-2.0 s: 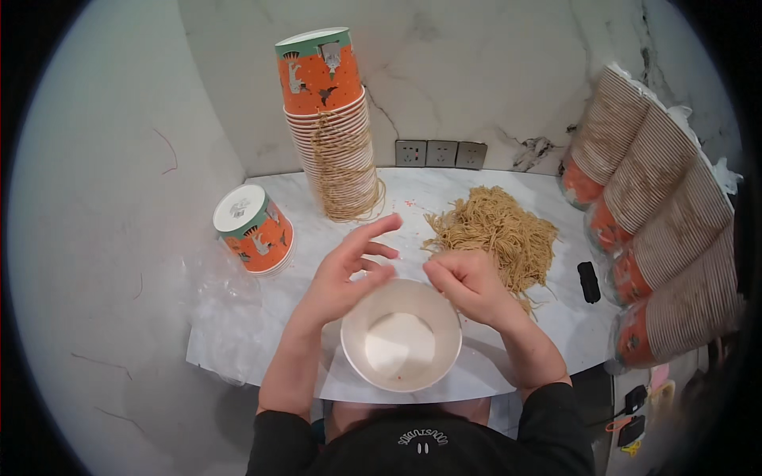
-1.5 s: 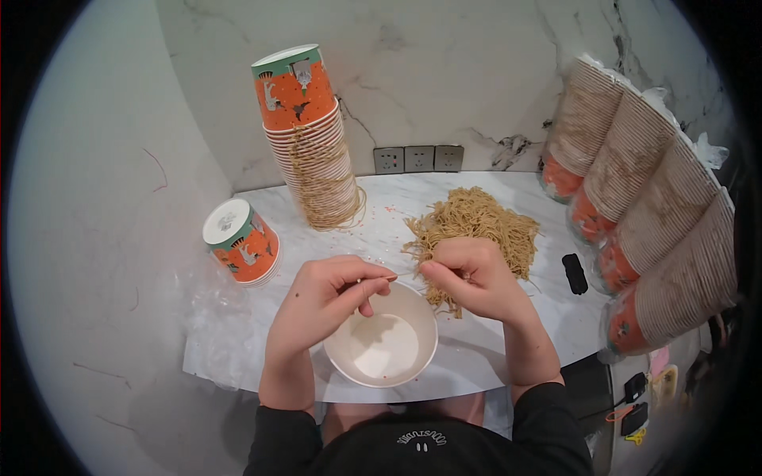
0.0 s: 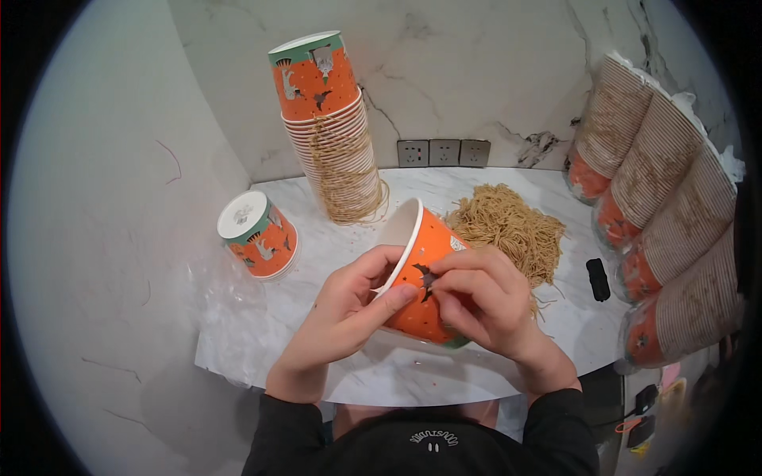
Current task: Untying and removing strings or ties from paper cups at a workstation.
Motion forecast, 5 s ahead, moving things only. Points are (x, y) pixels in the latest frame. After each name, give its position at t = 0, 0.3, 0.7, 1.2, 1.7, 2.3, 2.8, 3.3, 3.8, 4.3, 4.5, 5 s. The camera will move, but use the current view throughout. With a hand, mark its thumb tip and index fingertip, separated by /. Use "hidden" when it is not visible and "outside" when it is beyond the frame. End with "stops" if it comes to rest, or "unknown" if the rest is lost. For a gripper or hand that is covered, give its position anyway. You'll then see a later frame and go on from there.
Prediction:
orange patterned paper cup: (423, 276) (435, 283) (437, 287) (435, 289) (424, 298) (431, 296) (425, 313) (436, 305) (428, 339) (444, 343) (458, 340) (449, 334)
tan twine string: (430, 281) (444, 263) (441, 266) hidden hidden (434, 271) (435, 283) (433, 278) (431, 277) (425, 280) (431, 284) (418, 278)
left hand: (410, 287)/(420, 256) (433, 309)/(431, 251) (433, 306)/(433, 252) (406, 285)/(411, 239) (397, 295)/(407, 253) (421, 304)/(428, 259) (422, 284)/(434, 271) (425, 280)/(423, 275) (419, 278)/(421, 271) (419, 272)/(422, 255) (425, 281)/(433, 264) (412, 282)/(409, 276)
right hand: (446, 289)/(447, 277) (458, 269)/(457, 257) (455, 275)/(454, 260) (483, 246)/(482, 237) (473, 267)/(472, 256) (453, 281)/(450, 270) (455, 286)/(451, 275) (468, 275)/(467, 266) (446, 282)/(443, 273) (437, 286)/(435, 280) (442, 288)/(438, 279) (432, 285)/(430, 282)

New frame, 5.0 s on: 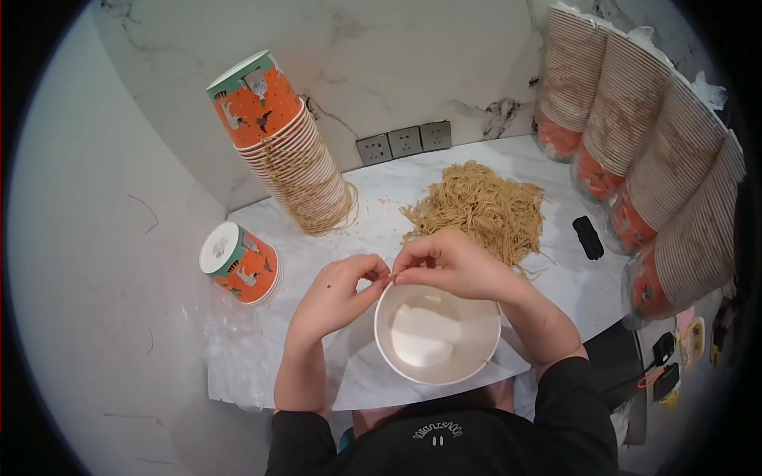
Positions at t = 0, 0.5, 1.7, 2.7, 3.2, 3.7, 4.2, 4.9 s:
orange patterned paper cup: (437, 326) (442, 322) (441, 340) (437, 330) (429, 333) (422, 329) (424, 323) (425, 347)
tan twine string: (392, 277) (405, 267) (404, 278) (407, 271) (405, 270) (395, 271) (390, 264) (396, 264)
left hand: (387, 281)/(384, 276) (390, 273)/(387, 275) (393, 276)/(392, 269) (395, 265)/(405, 260) (399, 257)/(401, 272) (390, 257)/(397, 268) (390, 264)/(396, 270) (388, 293)/(389, 287)
right hand: (405, 282)/(403, 279) (417, 258)/(416, 257) (416, 279)/(414, 272) (415, 273)/(414, 266) (416, 269)/(413, 265) (405, 274)/(406, 266) (399, 273)/(400, 266) (399, 297)/(395, 290)

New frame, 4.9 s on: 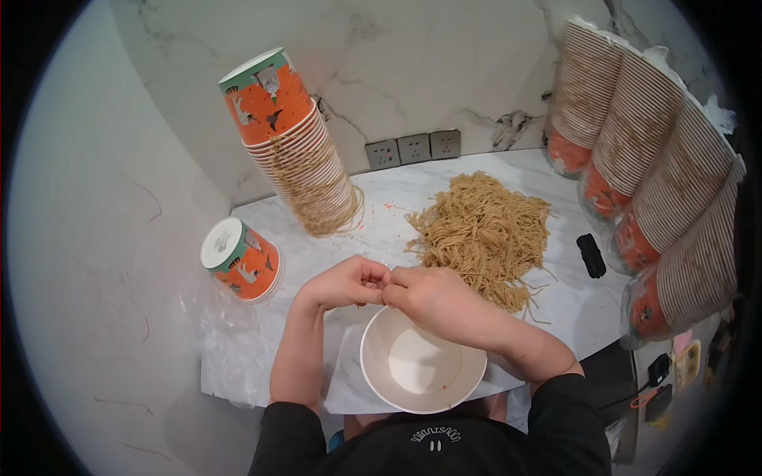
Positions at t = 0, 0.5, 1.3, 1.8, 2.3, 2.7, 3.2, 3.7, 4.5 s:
orange patterned paper cup: (423, 356) (414, 336) (422, 323) (424, 325) (422, 323) (427, 327) (422, 324) stops
tan twine string: (399, 271) (404, 271) (406, 255) (409, 256) (404, 263) (405, 267) (408, 260) (406, 254) (401, 258)
left hand: (389, 300)/(390, 294) (398, 270)/(400, 264) (398, 254)/(398, 251) (402, 255)/(400, 253) (400, 255)/(398, 252) (397, 265)/(399, 261) (402, 258)/(401, 256) (401, 254)/(399, 251) (394, 259)/(390, 253)
right hand: (400, 305)/(396, 298) (410, 269)/(410, 263) (410, 249)/(411, 248) (412, 250)/(415, 250) (408, 260)/(410, 259) (409, 265)/(412, 268) (412, 251)/(415, 253) (409, 249)/(414, 253) (405, 259)/(404, 260)

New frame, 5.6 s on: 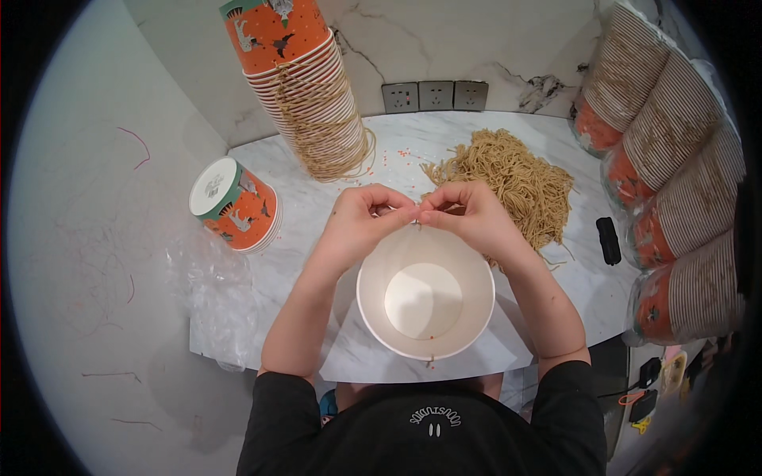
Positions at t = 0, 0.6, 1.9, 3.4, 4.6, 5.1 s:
orange patterned paper cup: (425, 293) (423, 297) (416, 314) (404, 274) (396, 115) (372, 78)
tan twine string: (417, 218) (407, 216) (403, 237) (393, 205) (405, 232) hidden
left hand: (410, 209)/(410, 211) (405, 203)/(402, 211) (391, 210)/(389, 187) (356, 198)/(345, 180) (355, 238)/(377, 228) (354, 199)/(347, 148)
right hand: (421, 217)/(421, 217) (415, 228)/(419, 228) (408, 231)/(405, 236) (415, 219)/(413, 209) (553, 118)/(523, 110) (493, 106)/(415, 107)

